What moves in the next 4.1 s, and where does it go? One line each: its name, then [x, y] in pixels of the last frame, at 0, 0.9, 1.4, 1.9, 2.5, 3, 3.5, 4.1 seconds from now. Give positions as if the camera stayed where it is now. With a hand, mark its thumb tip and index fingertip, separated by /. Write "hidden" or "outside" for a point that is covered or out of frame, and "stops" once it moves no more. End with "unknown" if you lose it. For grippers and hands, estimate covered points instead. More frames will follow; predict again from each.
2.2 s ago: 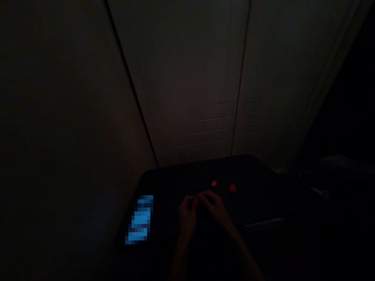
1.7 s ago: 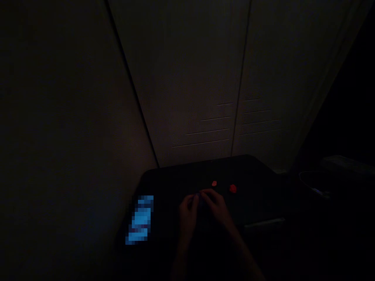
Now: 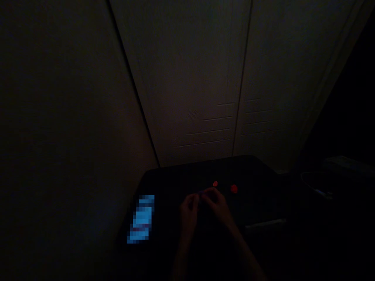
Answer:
left hand: [197, 195]/[199, 196] [201, 195]/[201, 198] [199, 196]/[201, 204] [199, 196]/[202, 204] [200, 196]/[202, 198] stops

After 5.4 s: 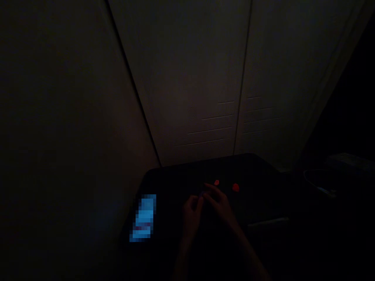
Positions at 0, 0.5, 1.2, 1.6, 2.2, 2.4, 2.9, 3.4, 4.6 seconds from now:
right hand: [204, 193]/[203, 187] [204, 194]/[203, 193] [203, 194]/[203, 195] [204, 193]/[203, 191] [204, 194]/[203, 192] [204, 194]/[202, 193] [204, 194]/[203, 190] [205, 194]/[203, 184] [203, 196]/[202, 193]

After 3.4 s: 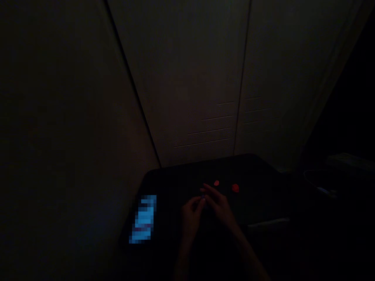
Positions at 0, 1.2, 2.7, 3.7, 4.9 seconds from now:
left hand: [205, 199]/[205, 198] [198, 196]/[199, 198] [203, 198]/[203, 199] [200, 196]/[201, 199] [199, 196]/[200, 197]
right hand: [205, 195]/[203, 185] [203, 196]/[201, 194] [204, 195]/[201, 192] [204, 195]/[201, 192] [201, 197]/[200, 196]

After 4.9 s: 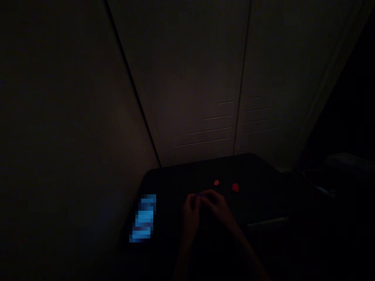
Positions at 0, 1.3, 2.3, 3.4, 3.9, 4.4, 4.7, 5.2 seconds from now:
left hand: [199, 195]/[200, 197] [205, 200]/[204, 199] [202, 198]/[202, 200] [203, 197]/[205, 205] [198, 195]/[201, 200] stops

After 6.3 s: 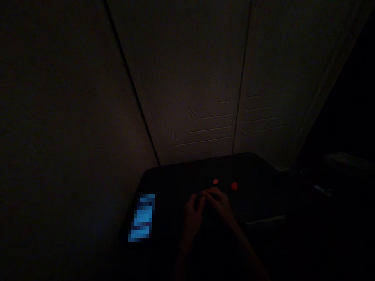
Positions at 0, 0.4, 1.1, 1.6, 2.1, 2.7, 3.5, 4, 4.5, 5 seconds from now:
right hand: [204, 192]/[202, 194] [204, 192]/[202, 192] [150, 218]/[145, 205] [149, 214]/[145, 207] [154, 211]/[151, 200] [156, 213]/[148, 203] [154, 239]/[141, 231] [157, 238]/[143, 221] [186, 194]/[179, 190] [200, 195]/[197, 192]

